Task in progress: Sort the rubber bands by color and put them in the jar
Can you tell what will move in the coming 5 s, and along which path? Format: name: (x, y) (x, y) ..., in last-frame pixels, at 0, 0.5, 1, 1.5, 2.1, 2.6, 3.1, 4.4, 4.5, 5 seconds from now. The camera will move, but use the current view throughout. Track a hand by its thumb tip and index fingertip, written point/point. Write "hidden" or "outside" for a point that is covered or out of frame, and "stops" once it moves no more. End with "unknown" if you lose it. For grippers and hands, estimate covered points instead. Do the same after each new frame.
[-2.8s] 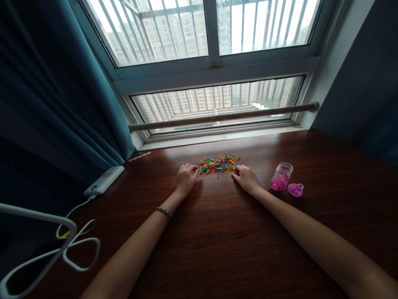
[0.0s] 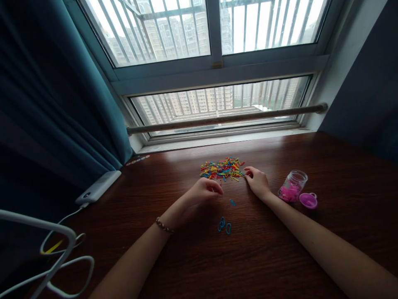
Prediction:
blue paper clip: (232, 203) (243, 227) stops
blue paper clip: hidden (243, 170) (213, 253) stops
blue paper clip: hidden hidden hidden hidden (231, 180) (224, 201) (233, 228) stops
left hand: (222, 195)/(223, 194) (212, 180)/(213, 180) (207, 180)/(208, 178) (206, 180)/(207, 181) (205, 180)/(208, 180) (202, 176)/(203, 175) (212, 184)/(212, 184) (199, 178)/(203, 178) (199, 178)/(203, 178) (197, 176)/(198, 176)
right hand: (247, 175)/(243, 171) (245, 174)/(243, 171) (225, 196)/(220, 197) (225, 194)/(223, 182) (233, 182)/(228, 185) (230, 193)/(229, 201) (240, 176)/(236, 175) (241, 177)/(236, 171) (242, 176)/(237, 169) (244, 171)/(241, 168)

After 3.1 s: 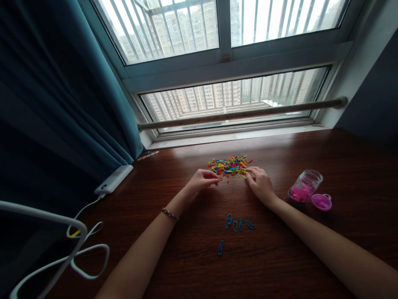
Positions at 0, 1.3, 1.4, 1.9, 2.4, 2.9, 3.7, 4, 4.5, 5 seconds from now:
blue paper clip: hidden hidden hidden (250, 167) (234, 200) (241, 224) stops
left hand: (219, 180)/(220, 181) (207, 174)/(211, 174) (207, 174)/(210, 174) (204, 172)/(205, 172) (204, 171)/(205, 167) (220, 183)/(221, 183) (218, 177)/(219, 169) stops
right hand: (248, 174)/(244, 173) (249, 174)/(244, 168) (250, 173)/(245, 166) (252, 169)/(249, 165) (236, 196)/(231, 195) (240, 178)/(236, 175) (242, 173)/(237, 167) (246, 170)/(240, 169) (247, 170)/(241, 170) (246, 172)/(242, 180)

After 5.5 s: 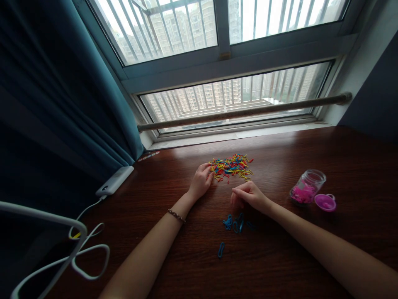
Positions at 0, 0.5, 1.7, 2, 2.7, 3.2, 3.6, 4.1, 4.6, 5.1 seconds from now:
blue paper clip: (212, 169) (244, 199) (260, 206) stops
blue paper clip: hidden hidden hidden hidden hidden (208, 168) (222, 181) (226, 202) stops
left hand: (213, 173)/(215, 167) (236, 197)/(238, 205) (212, 175)/(217, 173) (210, 172)/(212, 171) (207, 171)/(210, 169) (208, 170)/(210, 170) (221, 182)/(224, 183) (215, 175)/(217, 175) (218, 179)/(222, 179) (217, 177)/(221, 176)
right hand: (233, 190)/(234, 206) (240, 177)/(239, 168) (250, 169)/(246, 165) (251, 170)/(249, 167) (248, 170)/(246, 167) (238, 189)/(232, 196) (240, 176)/(233, 169) (236, 180)/(234, 170) (244, 170)/(239, 164) (250, 167)/(243, 167)

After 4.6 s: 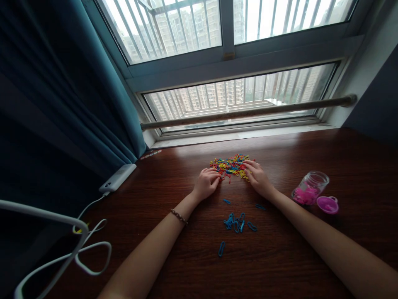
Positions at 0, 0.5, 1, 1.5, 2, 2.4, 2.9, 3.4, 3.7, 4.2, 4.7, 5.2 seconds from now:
blue paper clip: hidden hidden (212, 168) (232, 192) (228, 195) stops
blue paper clip: hidden hidden hidden hidden hidden hidden (242, 170) (240, 197) (238, 210) stops
left hand: (219, 178)/(223, 179) (218, 176)/(222, 176) (212, 171)/(213, 168) (233, 190)/(234, 191) (219, 176)/(222, 172) (217, 175)/(219, 172) (215, 175)/(218, 171) (215, 175)/(215, 176) (214, 175)/(217, 175) (220, 177)/(222, 176) (240, 211)/(240, 210) (216, 174)/(218, 172)
right hand: (245, 171)/(241, 164) (252, 168)/(245, 168) (239, 185)/(236, 194) (237, 180)/(237, 169) (238, 179)/(238, 170) (238, 178)/(239, 169) (242, 173)/(240, 167) (242, 179)/(245, 195) (242, 177)/(238, 189) (254, 166)/(250, 172) (250, 169)/(247, 175) (250, 168)/(246, 175)

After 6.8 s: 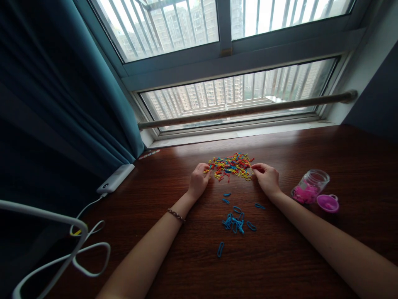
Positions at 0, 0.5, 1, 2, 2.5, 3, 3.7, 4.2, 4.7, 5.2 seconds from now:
blue paper clip: hidden (212, 169) (235, 197) (238, 279) stops
left hand: (210, 171)/(211, 170) (212, 172)/(213, 171) (233, 198)/(235, 194) (234, 209)/(234, 208) (214, 168)/(215, 169) (216, 167)/(217, 167) (212, 164)/(213, 164) (211, 165)/(214, 160) (213, 167)/(218, 165) (211, 166)/(214, 165)
right hand: (255, 169)/(251, 167) (247, 173)/(244, 173) (249, 170)/(246, 169) (242, 174)/(238, 171) (235, 172)/(230, 170) (240, 168)/(233, 166) (243, 166)/(241, 167) (240, 167)/(240, 167) (233, 198)/(226, 198) (231, 184)/(226, 185)

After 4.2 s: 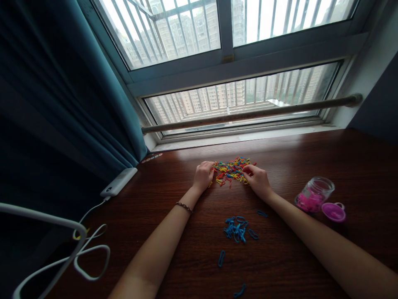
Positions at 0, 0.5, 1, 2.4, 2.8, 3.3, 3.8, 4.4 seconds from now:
left hand: (213, 170)/(216, 164) (215, 171)/(220, 170) (213, 170)/(216, 169) (212, 168)/(215, 169) (212, 168)/(211, 170) (214, 169)/(213, 169) (213, 170)/(216, 169) (207, 171)/(214, 162)
right hand: (242, 172)/(241, 172) (235, 205)/(227, 205) (232, 190)/(228, 191) (242, 173)/(238, 171) (242, 175)/(236, 176) (243, 174)/(237, 172) (245, 172)/(241, 172) (244, 172)/(240, 173)

